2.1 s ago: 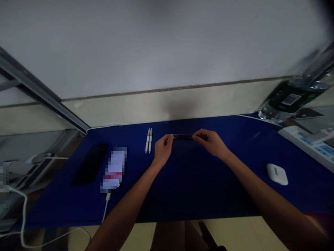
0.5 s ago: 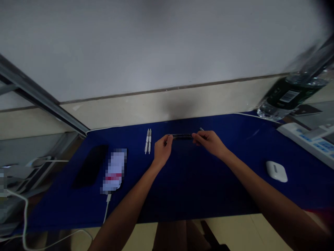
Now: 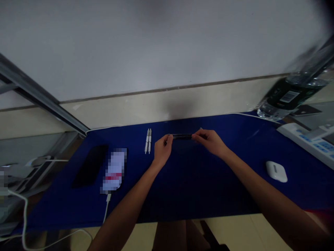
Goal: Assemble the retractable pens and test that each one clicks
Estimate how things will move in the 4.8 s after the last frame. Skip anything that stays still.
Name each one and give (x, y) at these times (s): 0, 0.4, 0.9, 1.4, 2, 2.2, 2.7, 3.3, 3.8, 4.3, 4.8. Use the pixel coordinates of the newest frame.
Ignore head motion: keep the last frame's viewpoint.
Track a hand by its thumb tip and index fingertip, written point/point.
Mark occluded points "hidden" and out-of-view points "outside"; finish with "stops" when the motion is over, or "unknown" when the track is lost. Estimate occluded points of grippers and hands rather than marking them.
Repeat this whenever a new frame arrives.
white retractable pen: (166, 142) (167, 142) (168, 142) (168, 142) (168, 142) (168, 142) (168, 142) (175, 143) (174, 143) stops
gray pen tip section: (202, 129) (202, 129) (202, 129) (202, 129) (202, 129) (202, 129) (202, 129) (202, 129) (200, 130) (200, 126) (193, 132)
left hand: (172, 135)/(171, 145) (172, 135)/(171, 145) (173, 136)/(172, 146) (173, 136)/(172, 146) (174, 136)/(171, 146) (174, 136)/(171, 146) (174, 136)/(171, 146) (181, 141)/(178, 146) (182, 141)/(179, 145) (180, 140)/(177, 145) (179, 139)/(177, 144)
right hand: (193, 136)/(193, 140) (193, 135)/(193, 141) (193, 135)/(195, 143) (194, 134)/(194, 142) (193, 136)/(193, 140) (194, 135)/(194, 140) (194, 135)/(193, 137) (187, 142)/(189, 148) (198, 129)/(197, 137) (201, 130)/(202, 130) (197, 131)/(195, 130)

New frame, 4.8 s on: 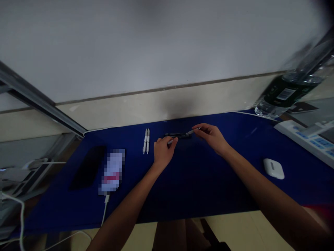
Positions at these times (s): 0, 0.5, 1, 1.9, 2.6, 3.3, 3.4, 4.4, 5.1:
white retractable pen: (170, 142) (174, 141) (175, 141) (177, 141) (177, 142) (176, 142) (177, 143) (187, 137) (204, 133)
gray pen tip section: (190, 132) (184, 140) (184, 140) (184, 141) (185, 142) (184, 142) (184, 143) (193, 133) (216, 128)
left hand: (177, 138)/(175, 144) (179, 140)/(179, 144) (179, 142)/(181, 140) (182, 143)/(183, 140) (181, 142)/(182, 142) (179, 141)/(178, 145) (179, 141)/(178, 147) (180, 141)/(178, 146) (183, 146)/(181, 151)
right hand: (195, 130)/(192, 129) (188, 140)/(185, 138) (188, 141)/(185, 139) (187, 138)/(192, 148) (184, 142)/(187, 146) (184, 144)/(183, 143) (185, 144)/(184, 145) (195, 129)/(197, 136) (189, 141)/(194, 137)

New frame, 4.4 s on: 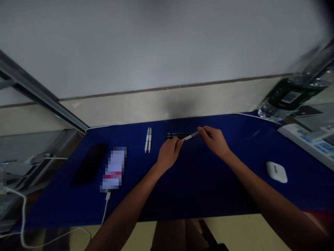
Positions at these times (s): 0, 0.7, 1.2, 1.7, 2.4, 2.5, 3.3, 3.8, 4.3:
white retractable pen: (190, 137) (207, 133) (217, 131) (211, 136) (214, 137) (214, 137) (212, 133) stops
gray pen tip section: (196, 133) (220, 129) (208, 143) (204, 148) (205, 149) (205, 148) (201, 139) stops
left hand: (183, 141)/(180, 146) (186, 145)/(183, 151) (188, 147)/(182, 155) stops
right hand: (198, 129)/(200, 137) (191, 141)/(196, 137) (225, 117)/(219, 134) (221, 118)/(218, 131) (224, 121)/(225, 134) (226, 120)/(226, 134) (229, 121)/(227, 132) stops

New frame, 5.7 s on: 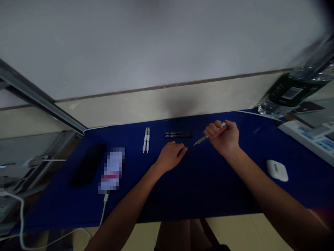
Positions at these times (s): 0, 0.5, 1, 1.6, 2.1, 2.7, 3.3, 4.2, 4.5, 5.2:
right hand: (225, 119)/(225, 130) (226, 119)/(225, 129) (226, 120)/(226, 129) (225, 120)/(225, 129) (224, 121)/(224, 129) (221, 122)/(223, 128) (220, 119)/(219, 125) stops

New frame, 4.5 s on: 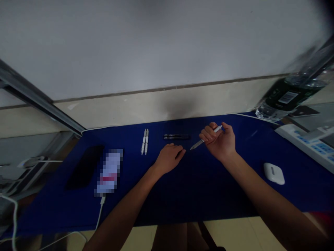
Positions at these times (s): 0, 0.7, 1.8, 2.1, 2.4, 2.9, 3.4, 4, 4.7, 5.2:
white retractable pen: (206, 137) (206, 137) (191, 138) (187, 139) (178, 143) (172, 143) (162, 140) (157, 141) (152, 141) (150, 141)
gray pen tip section: (195, 146) (195, 145) (184, 145) (179, 145) (173, 144) (165, 140) (157, 134) (154, 134) (151, 133) (149, 133)
left hand: (185, 151)/(182, 156) (185, 151)/(182, 156) (184, 149)/(182, 150) (181, 147)/(179, 146) (176, 146)/(175, 143) (180, 150)/(178, 144) (173, 144)/(169, 144) (163, 144)/(159, 143) (155, 145)/(152, 146) (151, 144)/(146, 145)
right hand: (220, 122)/(219, 128) (221, 122)/(218, 127) (205, 123)/(195, 132) (197, 129)/(190, 132) (185, 142)/(182, 141) (180, 150)/(181, 146) (185, 142)/(184, 145) (184, 143)/(184, 150) stops

